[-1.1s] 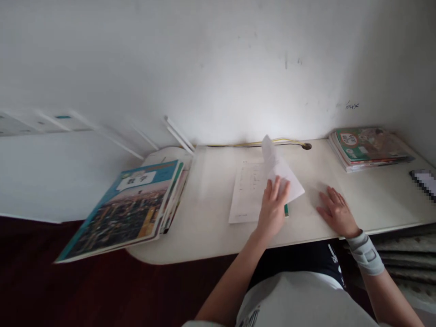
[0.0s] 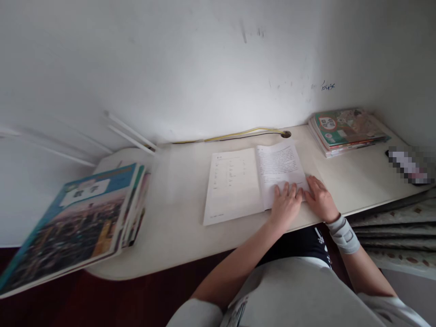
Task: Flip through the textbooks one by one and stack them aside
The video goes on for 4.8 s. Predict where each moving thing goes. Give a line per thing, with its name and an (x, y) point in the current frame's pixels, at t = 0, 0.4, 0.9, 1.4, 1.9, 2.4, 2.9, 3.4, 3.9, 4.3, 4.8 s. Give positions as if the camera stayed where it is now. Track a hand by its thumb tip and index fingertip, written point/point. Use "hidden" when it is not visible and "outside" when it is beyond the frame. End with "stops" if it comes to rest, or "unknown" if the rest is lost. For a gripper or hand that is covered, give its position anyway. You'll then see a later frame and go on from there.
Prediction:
blue physics textbook: (258, 182) (258, 182) (259, 184) (261, 187) (261, 188) (262, 188) (262, 185) (263, 184) (263, 185) (266, 185) (268, 183)
left hand: (298, 198)/(301, 189) (299, 201)/(303, 193) (288, 203)/(294, 197) (296, 204)/(296, 200) (296, 206)/(298, 204) (299, 204)/(303, 200) (290, 205)/(298, 197) (291, 203)/(298, 197) (293, 203)/(298, 195) (296, 201)/(303, 194) (236, 196)/(223, 183)
right hand: (307, 191)/(305, 178) (307, 191)/(301, 183) (307, 193)/(300, 185) (305, 193)/(301, 181) (305, 193)/(302, 180) (307, 193)/(301, 183) (311, 191)/(312, 181) (310, 191)/(311, 180) (309, 192)/(311, 180) (310, 192)/(310, 181) (300, 207)/(295, 193)

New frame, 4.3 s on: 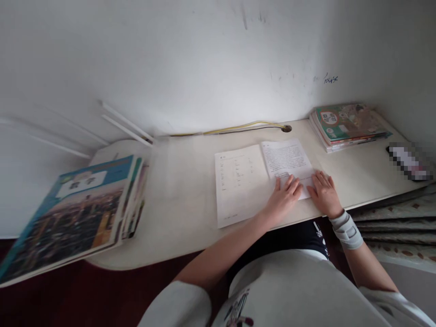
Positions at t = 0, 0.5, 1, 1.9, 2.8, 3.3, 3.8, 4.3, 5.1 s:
blue physics textbook: (266, 179) (268, 176) (274, 178) (279, 176) (280, 175) (280, 175) (280, 175) (288, 175) (295, 175)
left hand: (295, 195)/(302, 188) (235, 189)/(222, 176) (223, 190)/(214, 177) (235, 192)/(226, 182) (235, 192)/(228, 184) (229, 192)/(226, 182) (231, 188)/(235, 190) (286, 162)/(288, 162) (278, 191)/(269, 174)
right hand: (309, 186)/(310, 175) (299, 200)/(295, 187) (290, 207)/(285, 194) (297, 197)/(290, 186) (293, 190)/(288, 180) (295, 201)/(289, 185) (291, 196)/(285, 186) (318, 163)/(302, 156) (316, 176)/(316, 169)

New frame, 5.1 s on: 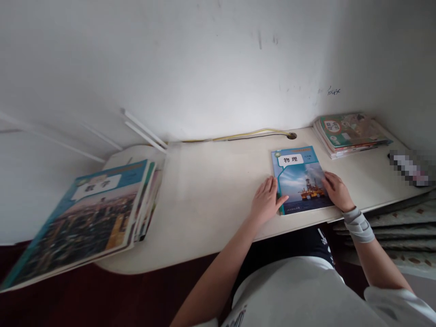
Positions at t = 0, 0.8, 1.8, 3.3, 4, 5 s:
blue physics textbook: (301, 180) (304, 181) (301, 181) (297, 184) (296, 186) (293, 187)
left hand: (286, 196)/(276, 179) (296, 196)/(286, 182) (257, 203)/(253, 191) (258, 203)/(258, 192) (284, 225)/(278, 211) (275, 224)/(273, 212)
right hand: (322, 181)/(321, 174) (323, 184)/(305, 175) (273, 195)/(274, 179) (274, 198)/(273, 182) (270, 163)/(270, 154) (267, 163)/(266, 155)

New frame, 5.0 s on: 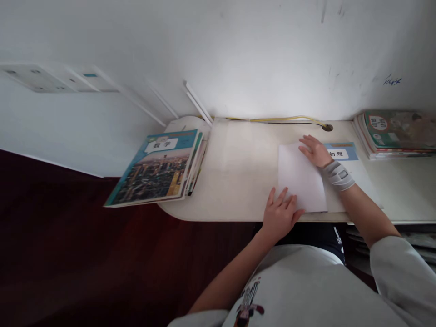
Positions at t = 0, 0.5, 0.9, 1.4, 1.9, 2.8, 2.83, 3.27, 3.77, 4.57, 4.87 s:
left hand: (301, 209)/(299, 198) (256, 171)/(258, 168) (269, 183)/(272, 183) (275, 202)/(279, 204) (272, 207)/(274, 209) unknown
right hand: (299, 150)/(299, 142) (303, 162)/(303, 150) (302, 165)/(301, 153) (302, 165)/(300, 155) (302, 165)/(300, 157) (301, 166)/(298, 159) (301, 166)/(299, 158) (302, 159)/(304, 147) (302, 162)/(303, 148) (309, 159)/(309, 146) (311, 156)/(308, 144)

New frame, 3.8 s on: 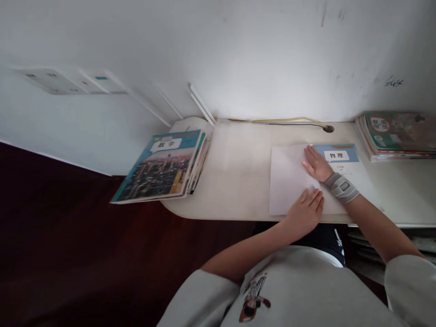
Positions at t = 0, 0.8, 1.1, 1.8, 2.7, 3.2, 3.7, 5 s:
blue physics textbook: (318, 180) (320, 178) (322, 178) (351, 178) (333, 198) (329, 198) (324, 195) (319, 188)
clear plastic book cover: (310, 180) (308, 177) (309, 176) (347, 178) (330, 198) (327, 198) (322, 193) (317, 187)
left hand: (318, 211)/(323, 200) (261, 167)/(268, 171) (278, 155)/(299, 157) (360, 156)/(349, 134) (295, 170)/(298, 172) (308, 161)/(304, 163) (295, 158)/(294, 159) (295, 161)/(297, 152)
right hand: (302, 163)/(303, 150) (308, 160)/(309, 147) (310, 157)/(308, 145) (363, 210)/(353, 185) (375, 183)/(372, 183) (371, 181)/(370, 182) (368, 176)/(368, 169) (344, 159)/(343, 159)

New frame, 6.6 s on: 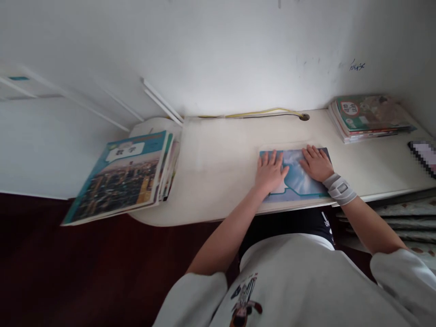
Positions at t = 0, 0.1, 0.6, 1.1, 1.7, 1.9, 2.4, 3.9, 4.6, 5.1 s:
left hand: (288, 167)/(281, 154) (277, 164)/(270, 153) (274, 158)/(266, 148) (287, 160)/(280, 150) (260, 155)/(260, 151) (264, 151)/(256, 140) (266, 152)/(264, 150) (296, 147)/(293, 151) (283, 149)/(276, 153) (286, 151)/(281, 155)
right hand: (301, 162)/(303, 150) (306, 160)/(309, 149) (316, 154)/(321, 142) (303, 159)/(306, 148) (307, 156)/(307, 145) (297, 155)/(294, 147) (306, 153)/(303, 145) (328, 141)/(333, 150) (315, 147)/(317, 149) (301, 150)/(303, 151)

